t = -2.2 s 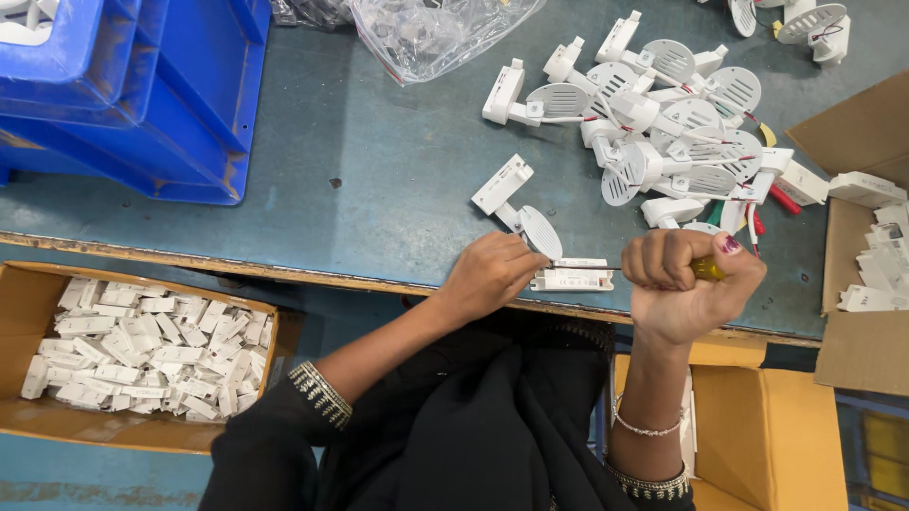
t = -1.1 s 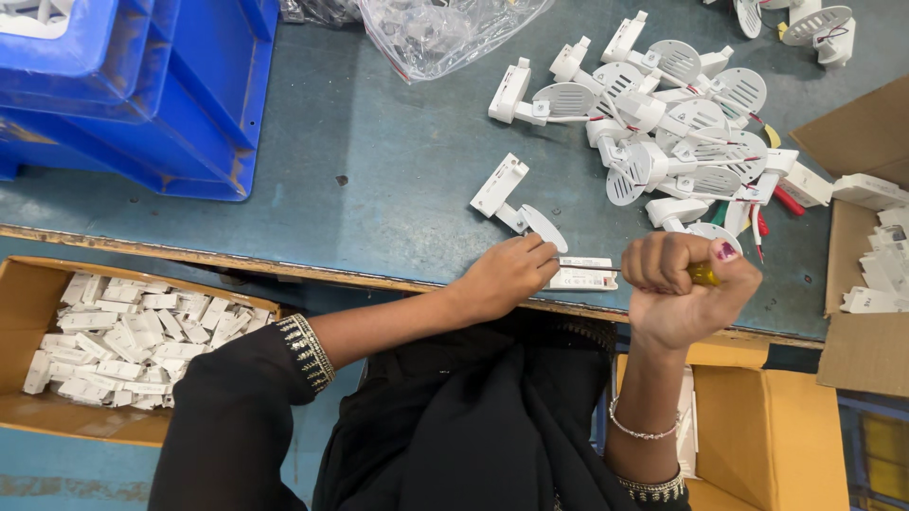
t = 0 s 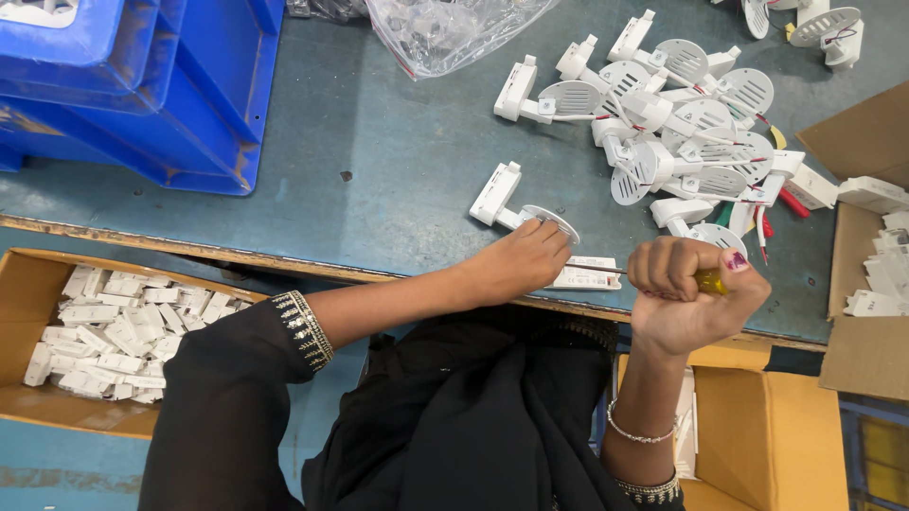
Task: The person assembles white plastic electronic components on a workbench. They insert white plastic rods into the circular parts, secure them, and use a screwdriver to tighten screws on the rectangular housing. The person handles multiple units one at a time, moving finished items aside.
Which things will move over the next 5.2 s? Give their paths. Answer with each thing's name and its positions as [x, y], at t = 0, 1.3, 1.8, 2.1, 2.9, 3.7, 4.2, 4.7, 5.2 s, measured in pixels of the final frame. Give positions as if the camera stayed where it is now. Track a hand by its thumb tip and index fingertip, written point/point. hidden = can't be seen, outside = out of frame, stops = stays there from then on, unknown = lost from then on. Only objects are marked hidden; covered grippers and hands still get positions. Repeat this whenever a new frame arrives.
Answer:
yellow-handled screwdriver: [648, 274] [652, 288] [641, 284] [643, 283] [661, 305] [648, 279] [700, 290] [629, 244] [622, 251]
clear plastic bag of grey clips: [454, 27] [454, 27] [454, 27] [454, 27] [454, 27] [454, 27] [454, 27] outside outside
left hand: [545, 267]/[552, 255] [541, 272]/[549, 259] [545, 268]/[557, 253] [549, 268]/[557, 259] [547, 271]/[552, 261] [533, 267]/[554, 255] [533, 273]/[553, 260] outside [467, 14]/outside
right hand: [742, 259]/[692, 301] [746, 292]/[707, 323] [722, 287]/[697, 312] [726, 286]/[700, 311] [750, 315]/[712, 344] [730, 273]/[706, 305] [813, 320]/[761, 329] [677, 267]/[681, 269] [672, 275]/[677, 275]

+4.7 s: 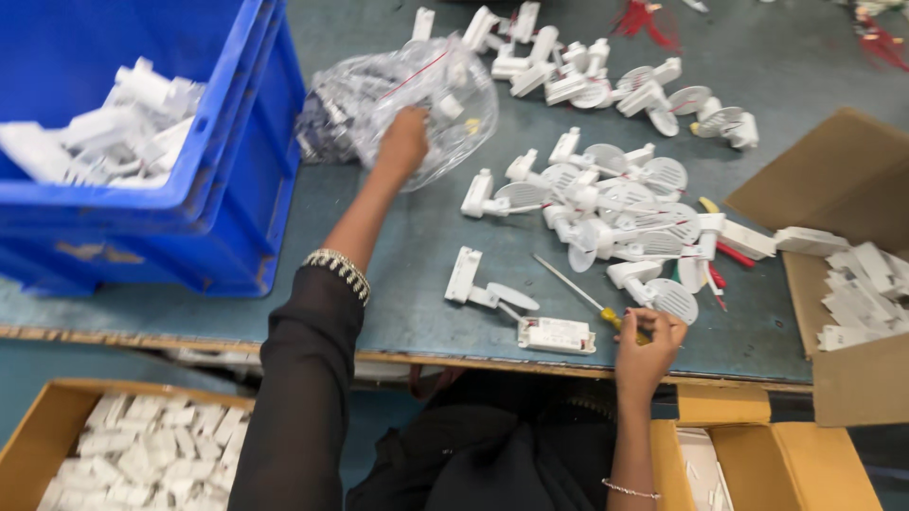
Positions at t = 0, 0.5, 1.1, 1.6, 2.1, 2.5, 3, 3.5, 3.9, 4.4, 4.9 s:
clear plastic bag of grey clips: [423, 111] [431, 115] [412, 103] [414, 130] stops
small grey terminal cover: hidden hidden hidden hidden hidden [537, 158] [535, 343] [566, 333] [564, 328] [551, 328] [538, 327]
left hand: [423, 130]/[426, 112] [436, 143]/[424, 122] [440, 104]/[429, 106] [520, 144]/[512, 135] [506, 142]/[508, 126] [532, 160]/[535, 148] [527, 346]/[537, 322] [507, 330]/[512, 318] [507, 327]/[511, 311] [498, 325]/[516, 301] [501, 324]/[517, 301]
right hand: [629, 312]/[633, 313] [626, 319]/[631, 319] [623, 321]/[629, 321] [626, 321]/[631, 322] [626, 321]/[633, 322] [614, 322]/[621, 318] [548, 346]/[540, 328] [570, 341]/[564, 319] [565, 339]/[565, 316] [551, 342]/[553, 316] [536, 340]/[538, 315]

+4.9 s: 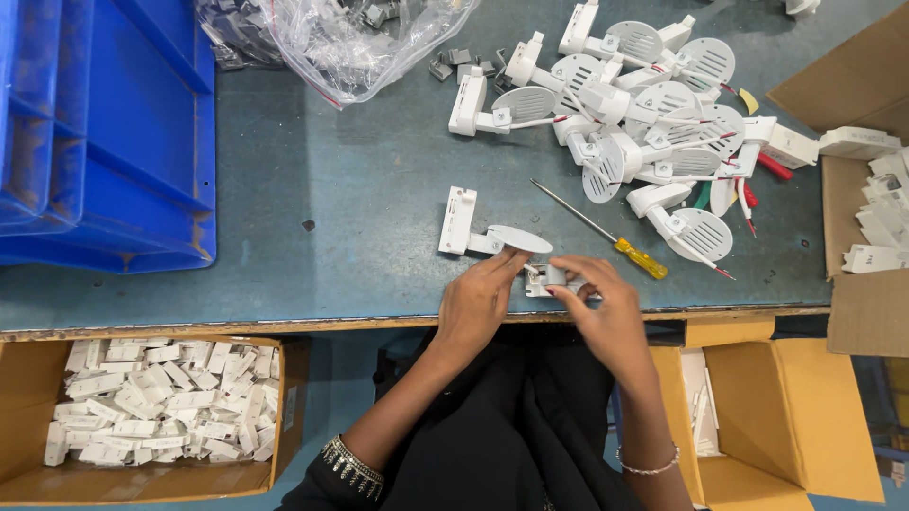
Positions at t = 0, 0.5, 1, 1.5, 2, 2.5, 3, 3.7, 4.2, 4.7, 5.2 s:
white rectangular driver housing: [557, 284] [554, 283] [556, 284] [545, 283] [544, 282] [558, 285] [574, 284] stops
left hand: [509, 272]/[528, 244] [520, 275]/[523, 265] [520, 275]/[522, 266] [520, 274]/[522, 265] [521, 272]/[523, 263] [526, 275]/[526, 261] [547, 296]/[546, 259] [545, 289]/[544, 269] [544, 297]/[547, 280] [542, 296]/[546, 272] [544, 292]/[546, 272]
right hand: [552, 291]/[555, 261] [541, 287]/[546, 262] [541, 286]/[544, 260] [547, 279]/[542, 257] [548, 276]/[547, 262] [540, 297]/[546, 258] [548, 307]/[555, 272] [554, 300]/[566, 274] stops

